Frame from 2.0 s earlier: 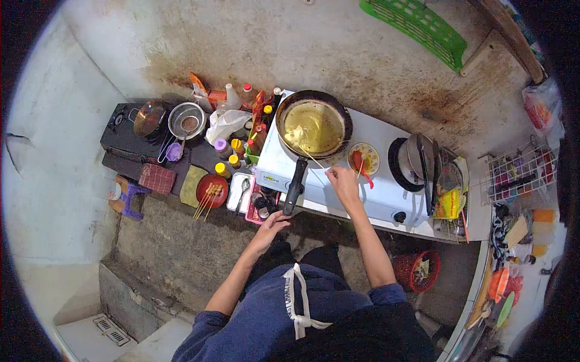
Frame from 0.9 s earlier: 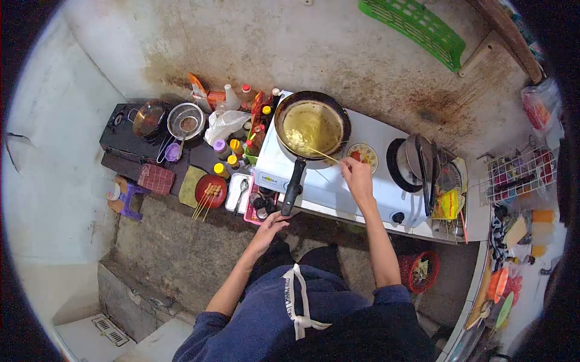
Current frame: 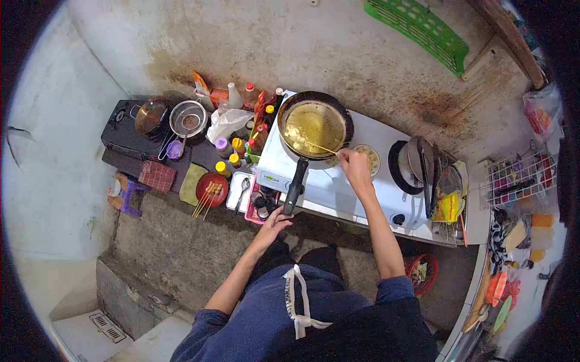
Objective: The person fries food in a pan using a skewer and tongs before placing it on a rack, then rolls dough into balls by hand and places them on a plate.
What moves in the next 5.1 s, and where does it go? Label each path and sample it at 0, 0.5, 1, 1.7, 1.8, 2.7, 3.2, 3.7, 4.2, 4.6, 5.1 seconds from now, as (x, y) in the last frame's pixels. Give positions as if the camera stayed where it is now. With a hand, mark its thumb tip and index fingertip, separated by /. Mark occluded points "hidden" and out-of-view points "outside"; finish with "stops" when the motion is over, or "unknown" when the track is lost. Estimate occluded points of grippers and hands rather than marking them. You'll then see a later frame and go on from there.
wooden skewer with yellow egg coating: (314, 145) (312, 134) (312, 128) (311, 151) stops
right hand: (340, 155)/(341, 154) (337, 144)/(339, 144) (332, 132)/(336, 134) (338, 156)/(340, 158) (339, 161)/(339, 162) (332, 172)/(336, 172) (333, 174)/(331, 177) (333, 171)/(336, 169) (335, 170)/(333, 170) (335, 175)/(332, 179) (332, 172)/(335, 172)

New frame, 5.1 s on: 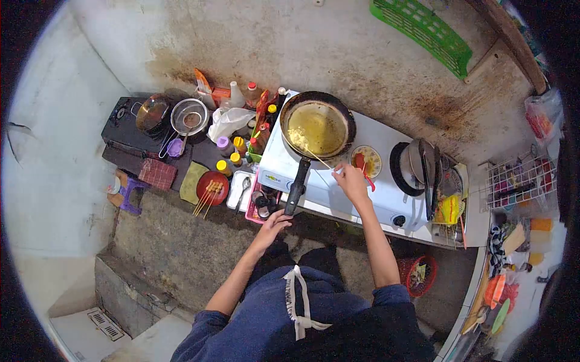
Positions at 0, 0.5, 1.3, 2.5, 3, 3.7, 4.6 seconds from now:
right hand: (334, 173)/(337, 173) (339, 172)/(340, 171) (336, 174)/(338, 174) (334, 173)/(335, 172) (335, 174)/(334, 174) (347, 178)/(342, 181) (336, 179)/(338, 176)

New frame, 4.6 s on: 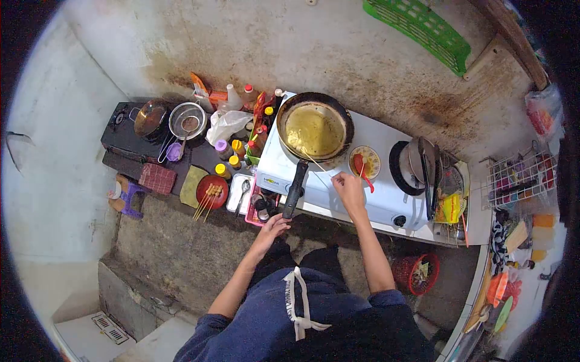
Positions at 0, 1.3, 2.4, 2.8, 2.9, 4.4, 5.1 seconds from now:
wooden skewer with yellow egg coating: (309, 157) (313, 155) (314, 146) (316, 134) stops
black and metal tongs: (430, 178) (430, 178) (430, 178) (430, 178) (430, 178) (445, 162) (331, 125)
left hand: (284, 223)/(285, 214) (284, 224)/(285, 215) (281, 223)/(283, 214) (279, 223)/(281, 215) (280, 223)/(282, 215) (303, 208)/(301, 197) (266, 217)/(261, 208)
right hand: (334, 181)/(336, 178) (336, 180)/(338, 177) (343, 157)/(343, 155) (352, 136)/(352, 135) (358, 138)/(357, 135) (445, 203)/(454, 195) (359, 137)/(359, 114)

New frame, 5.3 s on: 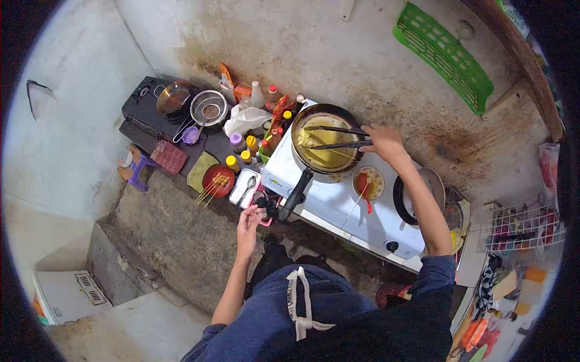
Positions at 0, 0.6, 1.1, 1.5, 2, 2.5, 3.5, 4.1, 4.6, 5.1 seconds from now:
black and metal tongs: (339, 138) (345, 135) (347, 140) (353, 140) (341, 143) (343, 142) (346, 153) (364, 153) (460, 236) (456, 251)
left hand: (259, 216)/(257, 206) (256, 213)/(255, 204) (260, 214)/(258, 205) (263, 213)/(263, 205) (261, 216)/(261, 206) (258, 217)/(258, 209) (268, 211)/(268, 202) (278, 211)/(279, 202) (339, 250)/(334, 255) (387, 281)/(385, 281)
right hand: (363, 150)/(366, 128) (368, 145)/(372, 137) (371, 147)/(382, 156) (371, 151)/(379, 147) (362, 160)/(367, 143) (365, 161)/(372, 148) (366, 175)/(374, 162) (381, 180)/(392, 168) (442, 268)/(450, 264) (435, 277)/(444, 276)

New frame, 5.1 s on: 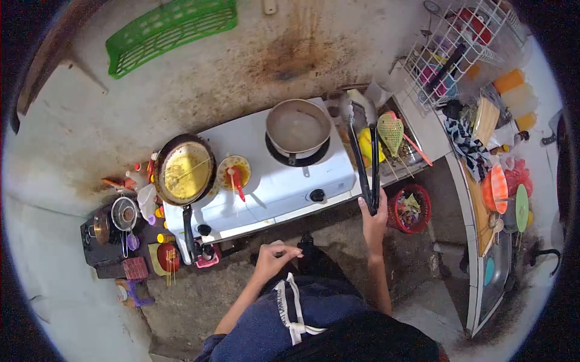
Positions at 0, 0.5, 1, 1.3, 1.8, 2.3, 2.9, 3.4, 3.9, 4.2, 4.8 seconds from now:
black and metal tongs: (364, 154) (412, 172) (331, 143) (307, 141) (309, 138) stops
wooden skewer with fried golden balls: (403, 164) (403, 164) (403, 164) (403, 164) (403, 164) (403, 164) (403, 164) (398, 161) (396, 160) (409, 159) (303, 269)
left hand: (297, 252)/(299, 252) (343, 237)/(342, 236) (333, 220)/(333, 227) (323, 228)/(320, 228) (327, 216)/(328, 218) (360, 225)/(358, 228) (415, 205)/(412, 214) (416, 214)/(413, 223) (417, 213)/(415, 222) (415, 209)/(413, 210) (331, 300)/(328, 295)
right hand: (362, 200)/(379, 188) (405, 203)/(419, 199) (340, 181)/(359, 162) (321, 175)/(336, 155) (317, 169)/(334, 150) (401, 170)/(404, 165) (409, 172)/(405, 173) (404, 169)/(397, 173) (395, 171)/(392, 173) (414, 189)/(410, 189) (337, 298)/(329, 298)

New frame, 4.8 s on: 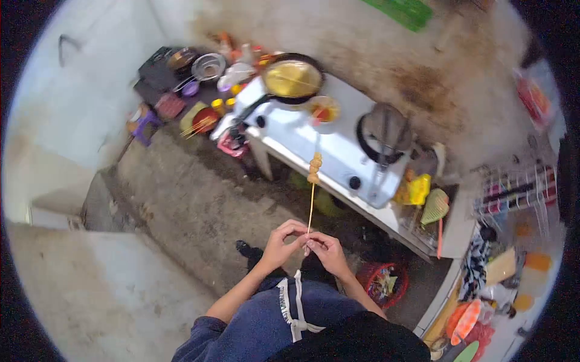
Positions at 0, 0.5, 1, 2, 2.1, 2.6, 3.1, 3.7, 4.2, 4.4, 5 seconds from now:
wooden skewer with fried golden balls: (313, 195) (167, 180) (192, 130) (203, 128) (202, 130) (202, 130) hidden hidden hidden hidden hidden
left hand: (306, 235)/(309, 229) (166, 209)/(169, 208) (181, 142)/(185, 142) (183, 132)/(186, 133) (182, 126)/(187, 130) (175, 136)/(187, 143) (244, 271)/(253, 285) (341, 336)/(333, 345) (423, 339)/(417, 350) (418, 348)/(412, 349) outside
right hand: (309, 242)/(303, 237) (170, 217)/(171, 216) (183, 150)/(183, 150) (193, 137)/(193, 139) (190, 130)/(191, 135) (199, 140)/(210, 146) (228, 273)/(250, 281) (332, 333)/(336, 341) (413, 333)/(416, 346) (432, 350)/(442, 351) (451, 359)/(458, 359)

